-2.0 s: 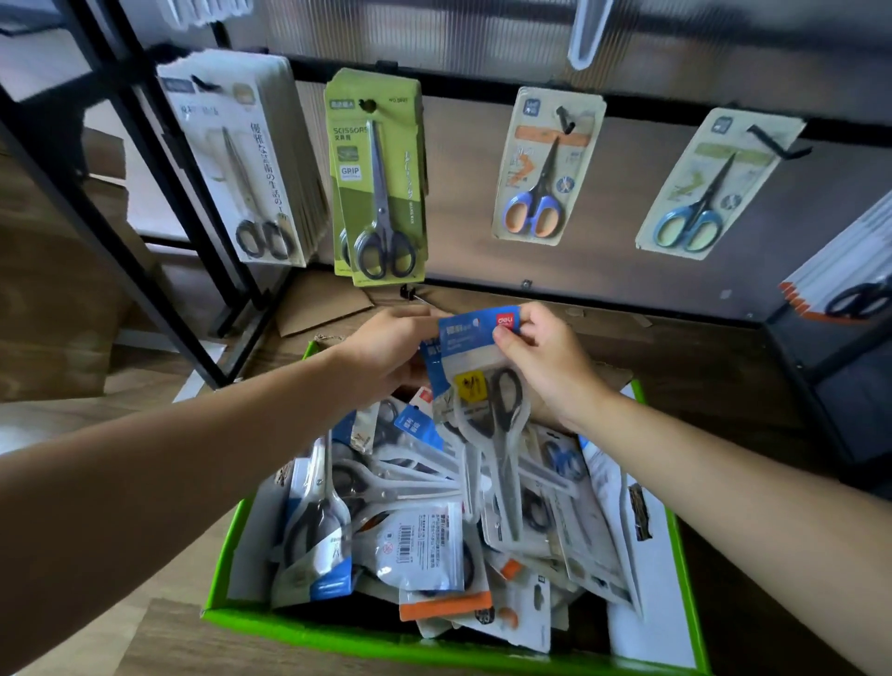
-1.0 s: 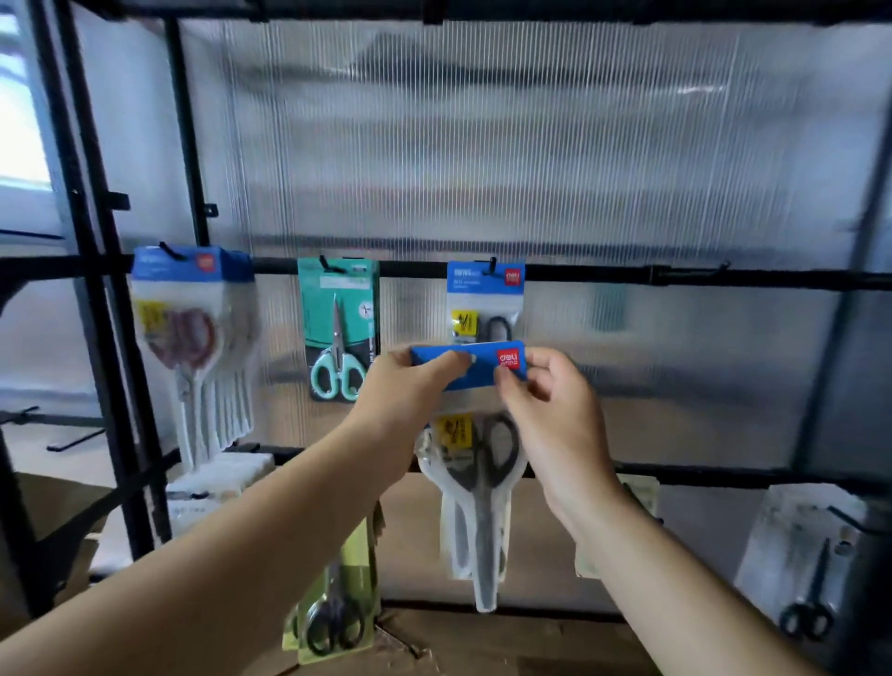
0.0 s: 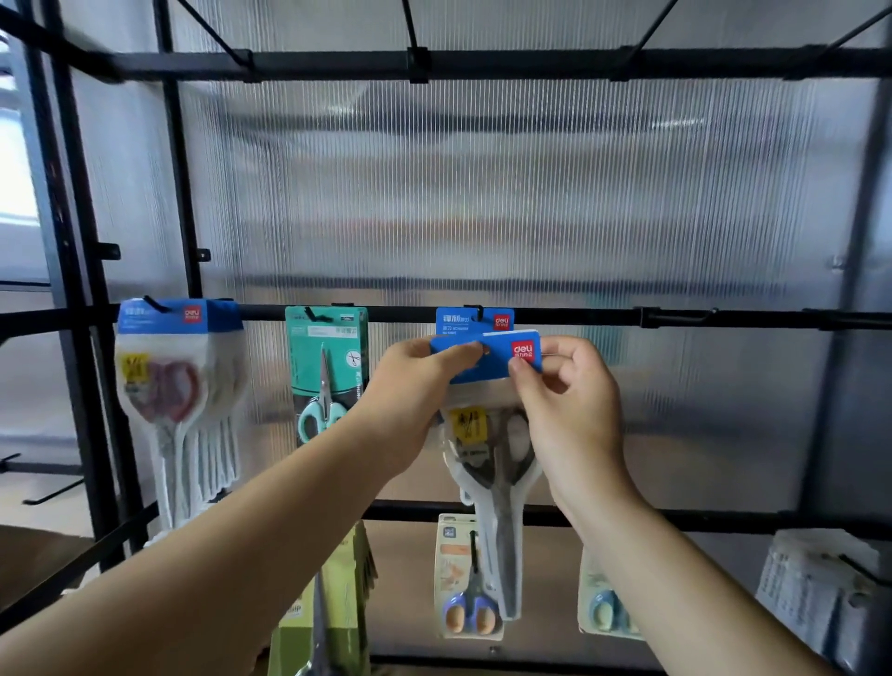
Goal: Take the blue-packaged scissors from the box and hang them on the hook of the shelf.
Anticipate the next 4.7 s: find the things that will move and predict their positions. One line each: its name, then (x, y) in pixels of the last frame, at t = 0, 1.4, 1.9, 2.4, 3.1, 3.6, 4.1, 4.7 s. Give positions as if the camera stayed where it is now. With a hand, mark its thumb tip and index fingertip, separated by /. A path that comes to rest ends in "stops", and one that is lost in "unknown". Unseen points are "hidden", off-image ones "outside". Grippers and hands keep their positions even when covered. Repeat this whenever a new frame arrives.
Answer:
blue-header scissors pack with yellow sticker: (491, 449) (477, 388) (473, 368) stops
left hand: (478, 342)/(480, 352) (467, 401)/(421, 358) outside/(409, 611) outside outside outside outside outside
right hand: (514, 355)/(531, 345) (488, 379)/(516, 367) (473, 672)/(494, 624) outside outside outside outside outside

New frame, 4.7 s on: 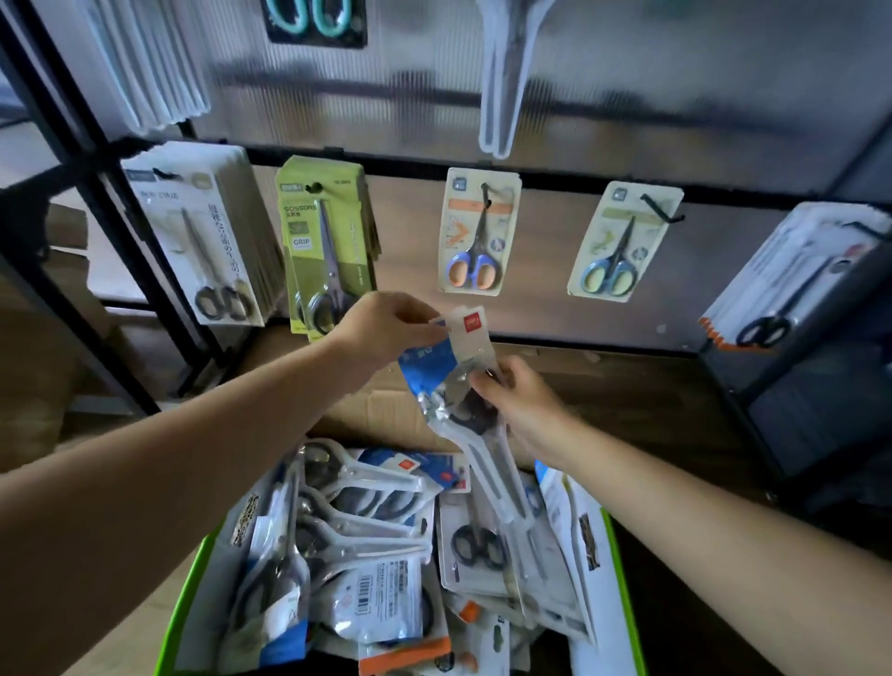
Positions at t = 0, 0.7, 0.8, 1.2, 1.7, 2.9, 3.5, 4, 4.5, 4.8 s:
pair of blue-and-white scissors packs: (468, 411) (592, 92) (626, 30) outside outside outside outside outside hidden hidden
left hand: (443, 330)/(440, 326) (538, 69)/(556, 59) (554, 17)/(563, 9) outside outside outside outside outside outside outside
right hand: (467, 371)/(475, 370) (554, 97)/(590, 53) (563, 45)/outside outside outside outside outside outside outside outside

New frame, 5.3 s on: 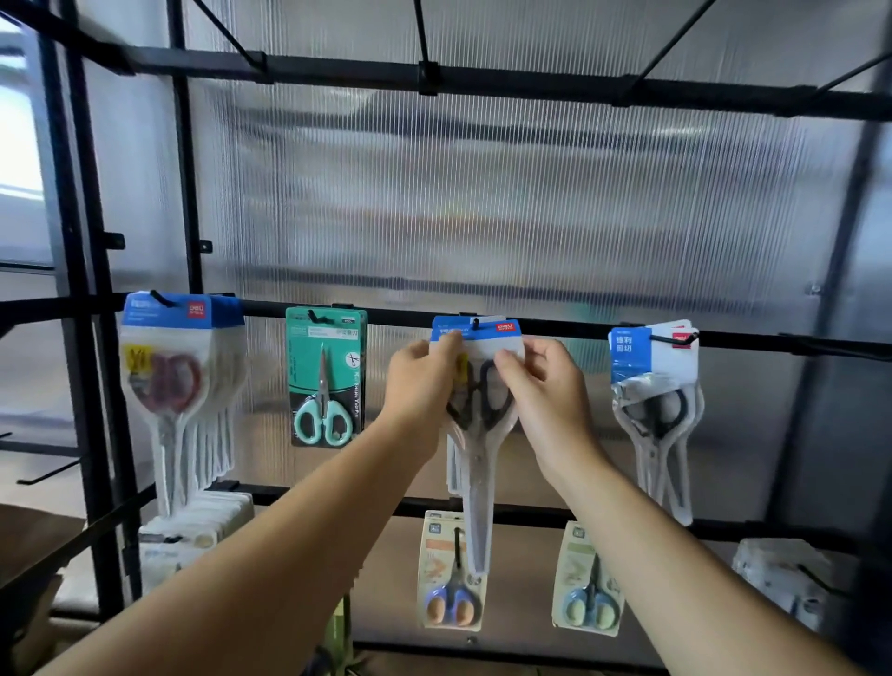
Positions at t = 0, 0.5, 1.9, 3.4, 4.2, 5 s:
blue-header scissors pack with yellow sticker: (478, 411) (437, 408) (392, 424) (465, 411) (456, 398) (456, 398)
blue-and-white scissors pack: hidden (483, 402) (483, 395) (516, 419) (637, 421) (688, 432)
left hand: (457, 333)/(463, 346) (416, 337)/(425, 359) (390, 350)/(385, 345) (460, 322)/(454, 331) (589, 336)/(575, 305) (693, 377)/(673, 333)
right hand: (498, 352)/(508, 339) (486, 358)/(501, 356) (497, 333)/(498, 334) (532, 348)/(529, 363) (667, 348)/(695, 321) (703, 353)/(717, 330)

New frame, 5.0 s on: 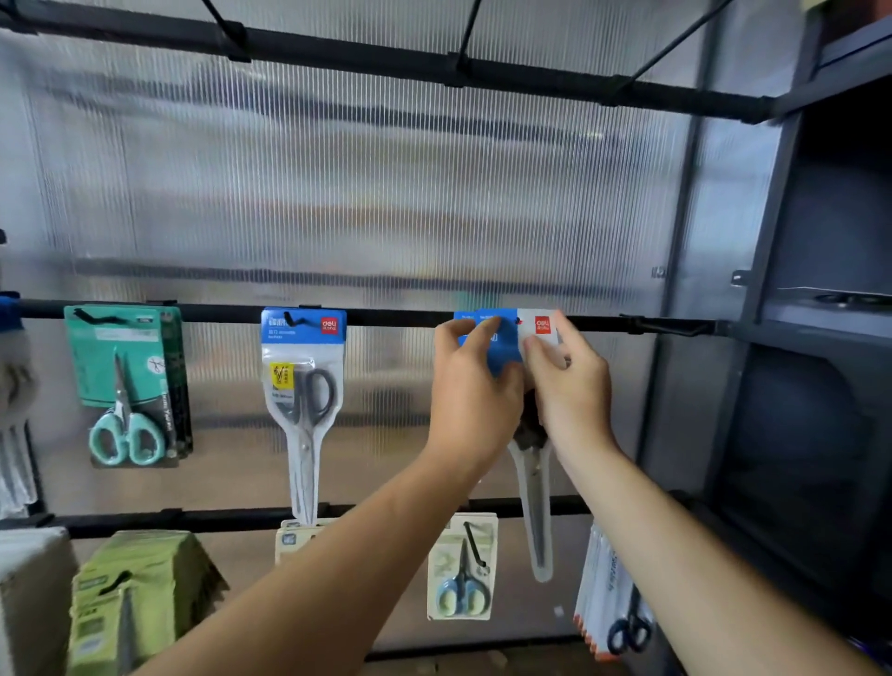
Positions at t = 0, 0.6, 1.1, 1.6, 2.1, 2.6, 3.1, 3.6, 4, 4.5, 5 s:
blue-and-white scissors pack: (528, 415) (495, 393) (503, 376) stops
blue-and-white scissors pack: hidden hidden hidden outside outside outside outside outside outside (405, 623) (453, 549)
blue-header scissors pack with yellow sticker: hidden hidden hidden hidden hidden hidden hidden hidden (353, 573) (384, 566) (395, 533)
left hand: (510, 362)/(495, 318) (483, 385)/(474, 324) (396, 592)/(405, 510) outside outside outside outside outside (353, 633)/(351, 610) (405, 540)/(396, 511) (387, 462)/(400, 458)
right hand: (525, 337)/(545, 313) (495, 348)/(530, 316) (425, 584)/(462, 535) outside outside outside outside outside/(368, 643) (385, 617)/(395, 587) (443, 520)/(447, 511) (482, 461)/(495, 436)

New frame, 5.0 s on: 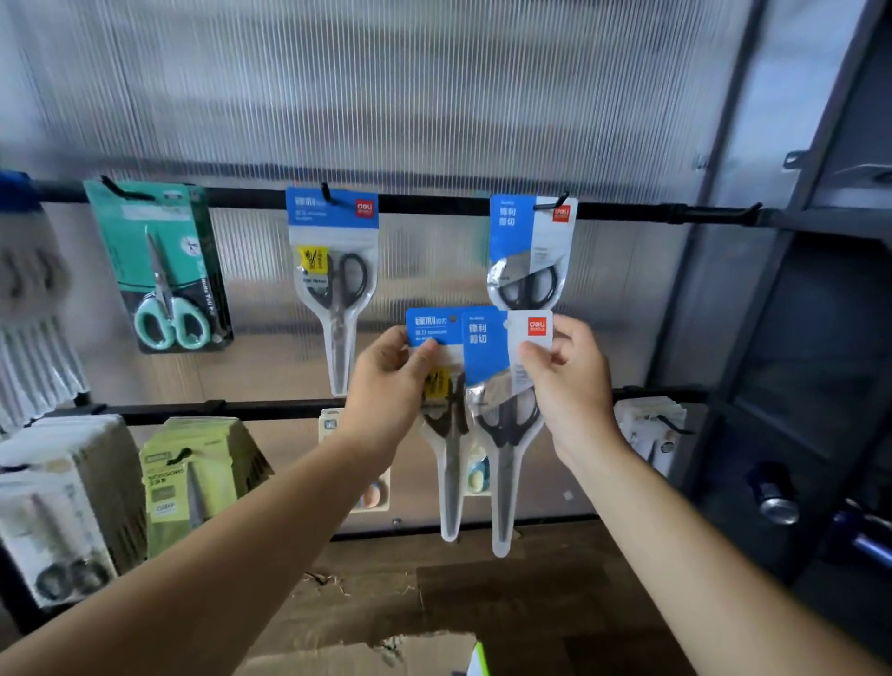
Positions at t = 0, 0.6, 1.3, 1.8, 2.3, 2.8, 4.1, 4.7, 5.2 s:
blue-and-white scissors pack: (506, 410) (538, 327) (553, 298) (538, 305) (523, 296) (542, 295) stops
blue-header scissors pack with yellow sticker: (443, 404) (490, 319) (481, 299) (469, 298) (439, 303) (370, 297) (337, 300) (329, 303) (329, 303)
left hand: (433, 339)/(444, 338) (505, 257)/(505, 239) (476, 228)/(472, 223) (459, 222)/(457, 219) (411, 220)/(418, 233) (347, 204)/(345, 215) (308, 208)/(302, 183) (312, 436)/(300, 371) outside/(277, 650)
right hand: (523, 342)/(536, 318) (555, 262)/(574, 224) (574, 224)/(587, 186) (554, 237)/(568, 198) (546, 268)/(563, 237) (374, 250)/(390, 195) (340, 246)/(359, 194) (352, 428)/(373, 379) outside

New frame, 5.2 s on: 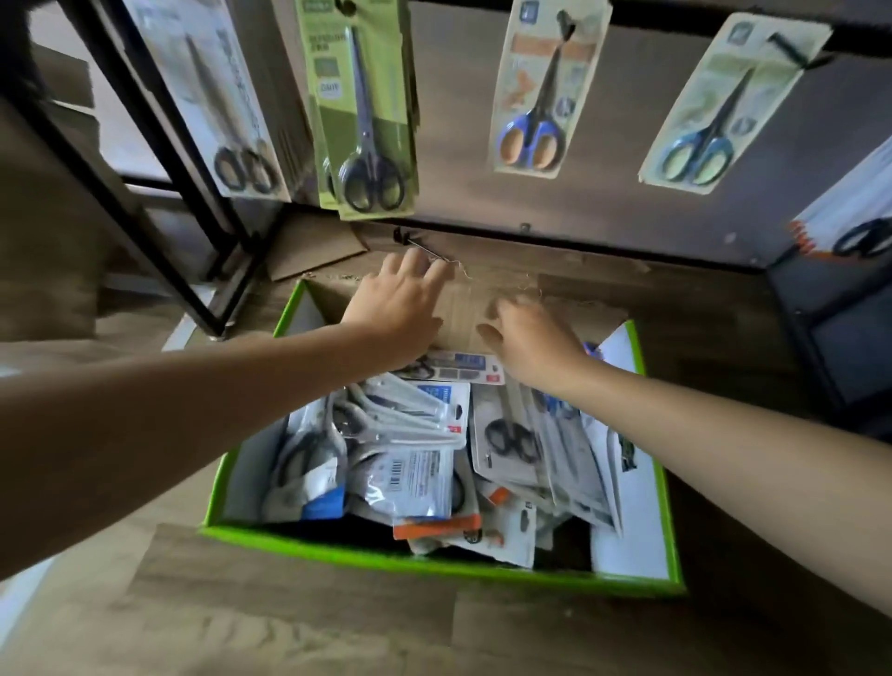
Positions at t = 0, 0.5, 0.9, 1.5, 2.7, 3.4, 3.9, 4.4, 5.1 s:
pair of blue-and-white scissors packs: (383, 407) (383, 407) (404, 406) (422, 335) (371, 383) (490, 306) (522, 208) (593, 115) outside
left hand: (440, 314)/(449, 263) (414, 416)/(438, 368) (405, 406)/(420, 387) (398, 289)/(402, 263) (331, 334)/(337, 324) (434, 245)/(425, 261) (483, 153)/(483, 138) (569, 97)/(603, 63) outside
right hand: (479, 323)/(494, 324) (477, 380)/(480, 373) (448, 383)/(453, 392) (503, 342)/(492, 341) (419, 437)/(437, 417) (515, 377)/(507, 350) (527, 315)/(514, 275) (623, 98)/(618, 93) outside

